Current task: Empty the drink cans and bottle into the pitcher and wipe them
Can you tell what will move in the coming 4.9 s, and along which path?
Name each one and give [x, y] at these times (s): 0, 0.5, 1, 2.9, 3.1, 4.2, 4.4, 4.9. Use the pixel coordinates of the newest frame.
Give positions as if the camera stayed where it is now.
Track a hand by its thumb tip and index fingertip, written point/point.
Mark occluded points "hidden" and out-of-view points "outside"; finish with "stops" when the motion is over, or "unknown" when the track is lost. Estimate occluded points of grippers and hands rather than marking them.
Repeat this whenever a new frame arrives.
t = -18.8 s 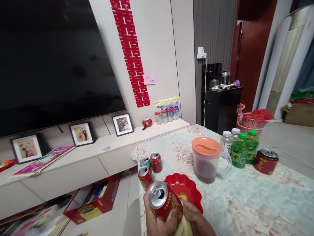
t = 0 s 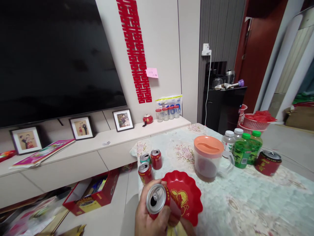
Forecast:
red drink can: [163, 204] [157, 197] [191, 197] [256, 165] [253, 164] stops
red drink can: [156, 159] [156, 159] [156, 159] [156, 159] [156, 159] [161, 152] [169, 163] [174, 181]
left hand: [166, 200]/[159, 182] [162, 192]/[153, 179] [196, 203]/[179, 180] [148, 185]/[144, 174] [145, 166]/[144, 157] [160, 152]/[160, 145] [170, 166]/[170, 157] [176, 185]/[175, 169]

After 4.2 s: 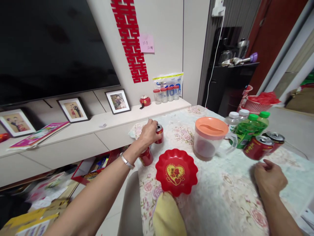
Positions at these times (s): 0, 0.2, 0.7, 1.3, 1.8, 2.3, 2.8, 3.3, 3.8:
red drink can: [158, 134] [168, 145] [172, 162] [172, 161] [172, 161] [175, 159] stops
clear pitcher with orange lid: [209, 138] [209, 138] [209, 138] [209, 138] [206, 138] [207, 144] [207, 155] [201, 158] [194, 156]
left hand: [158, 135]/[158, 127] [168, 148]/[169, 139] [174, 165]/[173, 150] [176, 166]/[171, 151] [177, 166]/[167, 152] [182, 165]/[172, 152] stops
right hand: [263, 163]/[264, 161] [263, 163]/[264, 161] [261, 163]/[263, 160] [236, 163]/[237, 159] [233, 135]/[230, 141] [234, 135]/[242, 150] [233, 139]/[247, 154] [215, 140]/[233, 151] [203, 139]/[221, 148]

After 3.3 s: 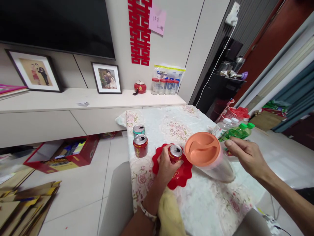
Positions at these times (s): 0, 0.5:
right hand: [224, 142]/[236, 154] [215, 139]/[227, 150]

